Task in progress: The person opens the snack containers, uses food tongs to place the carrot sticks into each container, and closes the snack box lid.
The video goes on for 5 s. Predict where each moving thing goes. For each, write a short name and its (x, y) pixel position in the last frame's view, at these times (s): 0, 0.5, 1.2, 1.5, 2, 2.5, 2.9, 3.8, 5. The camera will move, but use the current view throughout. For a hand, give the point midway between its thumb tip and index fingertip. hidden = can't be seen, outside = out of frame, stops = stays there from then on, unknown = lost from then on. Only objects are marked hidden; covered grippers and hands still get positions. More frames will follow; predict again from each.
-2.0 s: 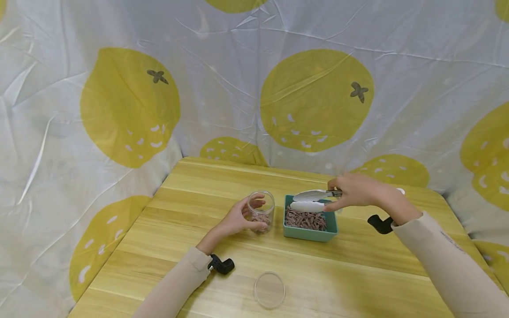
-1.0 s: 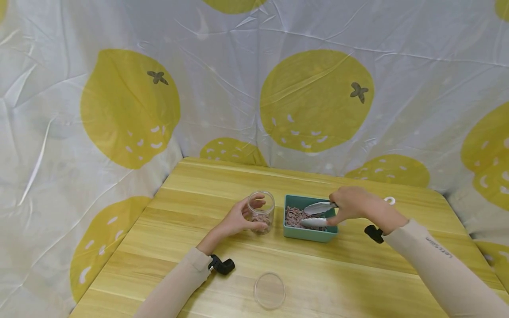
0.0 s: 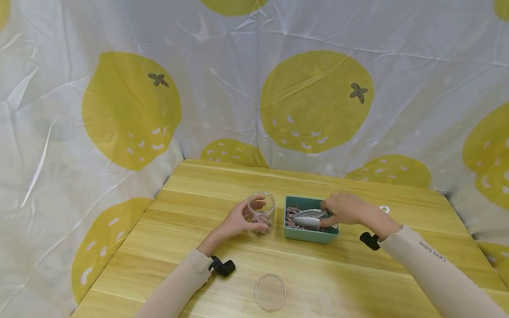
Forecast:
metal food tongs with white tips: (320, 216) (321, 214) (320, 193) (308, 189) (293, 194) (289, 195) (297, 189) (320, 205) (317, 211)
right hand: (317, 222) (318, 219) (321, 202) (309, 199) (292, 201) (288, 202) (296, 197) (319, 214) (317, 221)

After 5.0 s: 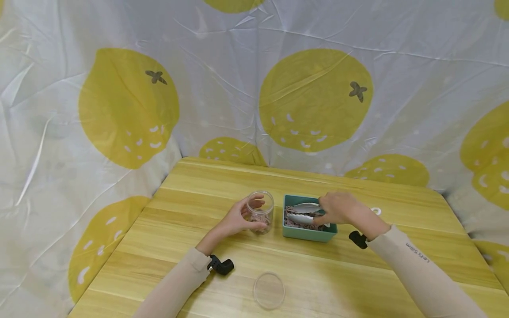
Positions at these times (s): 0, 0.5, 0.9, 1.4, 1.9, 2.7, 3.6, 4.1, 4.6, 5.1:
metal food tongs with white tips: (316, 210) (314, 211) (314, 212) (316, 213) (318, 212) (328, 205) (295, 195) (290, 195) (291, 193) (317, 190)
right hand: (316, 220) (315, 221) (316, 222) (316, 221) (316, 221) (324, 213) (295, 204) (290, 204) (290, 200) (315, 199)

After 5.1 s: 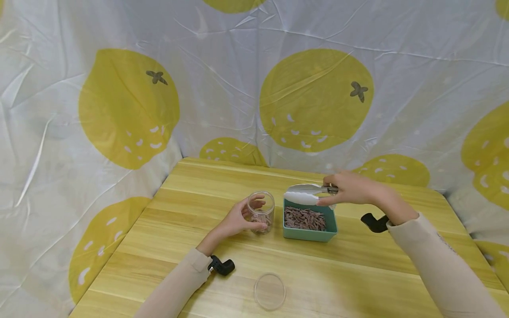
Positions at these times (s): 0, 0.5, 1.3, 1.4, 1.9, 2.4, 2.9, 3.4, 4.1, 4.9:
metal food tongs with white tips: (317, 191) (328, 206) (314, 205) (314, 205) (312, 205) (312, 209) (313, 208) (314, 209) (319, 209) (326, 207)
right hand: (316, 199) (328, 216) (312, 216) (311, 217) (310, 217) (313, 217) (313, 217) (313, 217) (319, 216) (326, 215)

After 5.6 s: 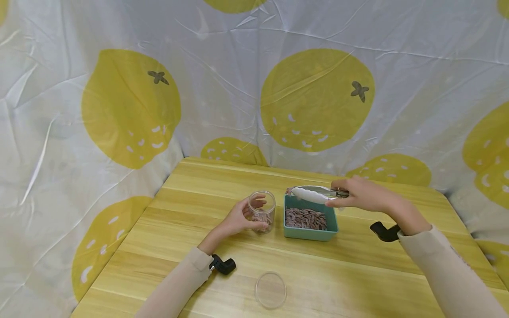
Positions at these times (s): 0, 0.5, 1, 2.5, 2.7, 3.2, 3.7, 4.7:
metal food tongs with white tips: (326, 194) (312, 189) (296, 192) (303, 187) (312, 188) (322, 199) (317, 201) (318, 212)
right hand: (326, 203) (310, 198) (298, 200) (303, 198) (314, 199) (321, 208) (314, 209) (316, 221)

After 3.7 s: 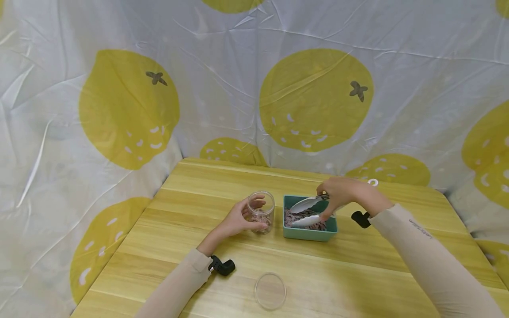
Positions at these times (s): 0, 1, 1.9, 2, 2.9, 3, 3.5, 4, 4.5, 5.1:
metal food tongs with white tips: (317, 201) (318, 212) (320, 217) (320, 217) (323, 212) (323, 210) (323, 209) (325, 202) (317, 191) (296, 191)
right hand: (314, 209) (315, 221) (315, 222) (316, 221) (320, 214) (320, 214) (321, 214) (325, 210) (315, 198) (295, 198)

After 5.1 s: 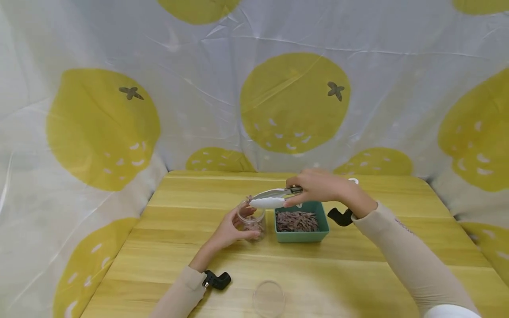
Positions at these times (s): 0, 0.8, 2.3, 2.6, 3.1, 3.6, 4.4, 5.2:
metal food tongs with white tips: (284, 195) (284, 195) (322, 204) (323, 202) (317, 208) (318, 213) (321, 212) (326, 206)
right hand: (284, 202) (282, 201) (322, 214) (324, 212) (316, 217) (315, 220) (318, 219) (325, 215)

